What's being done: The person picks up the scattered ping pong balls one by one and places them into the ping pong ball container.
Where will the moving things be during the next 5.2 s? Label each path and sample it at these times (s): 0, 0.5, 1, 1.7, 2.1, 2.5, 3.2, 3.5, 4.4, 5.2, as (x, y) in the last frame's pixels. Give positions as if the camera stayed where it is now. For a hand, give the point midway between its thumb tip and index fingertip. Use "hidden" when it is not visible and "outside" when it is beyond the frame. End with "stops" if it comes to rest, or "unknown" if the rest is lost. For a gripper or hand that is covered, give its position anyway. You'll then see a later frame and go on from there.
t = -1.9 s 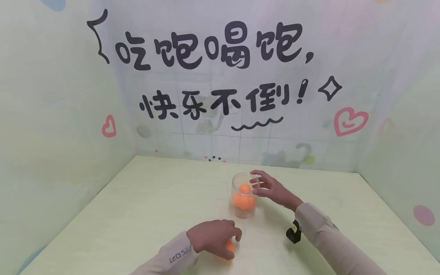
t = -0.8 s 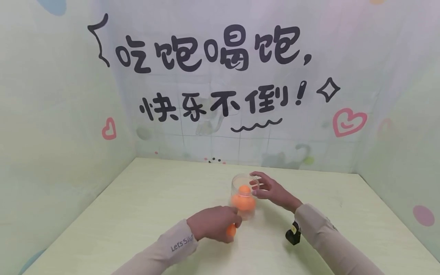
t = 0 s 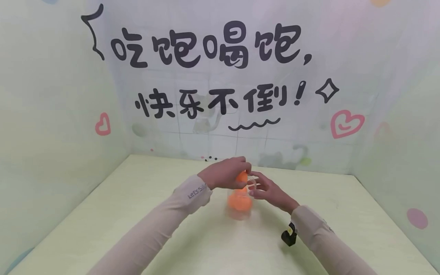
orange ping pong ball: (241, 178) (246, 177) (247, 180) hidden hidden hidden (248, 188) stops
left hand: (240, 181) (244, 180) (244, 183) (246, 185) (247, 186) (244, 185) (229, 181) (225, 184) (236, 227) outside

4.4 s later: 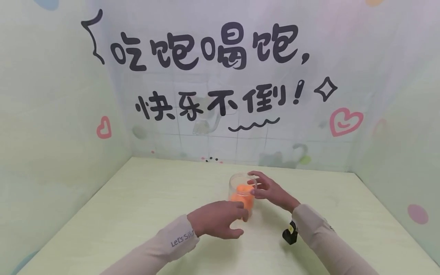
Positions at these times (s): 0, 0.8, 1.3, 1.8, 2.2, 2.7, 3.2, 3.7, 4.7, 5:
orange ping pong ball: hidden hidden hidden hidden hidden hidden (238, 261) (239, 235) (245, 196) (243, 190)
left hand: (236, 227) outside outside outside outside outside (237, 266) (236, 239) (243, 196) (242, 191)

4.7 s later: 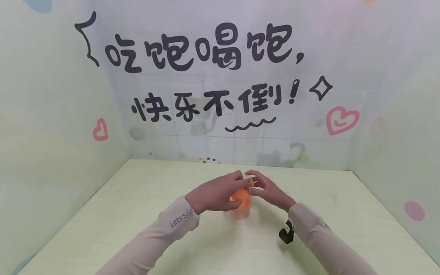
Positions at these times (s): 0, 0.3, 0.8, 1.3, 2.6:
orange ping pong ball: (240, 196) (239, 190) (238, 181) (237, 180) (236, 189)
left hand: (238, 197) (237, 191) (238, 184) stops

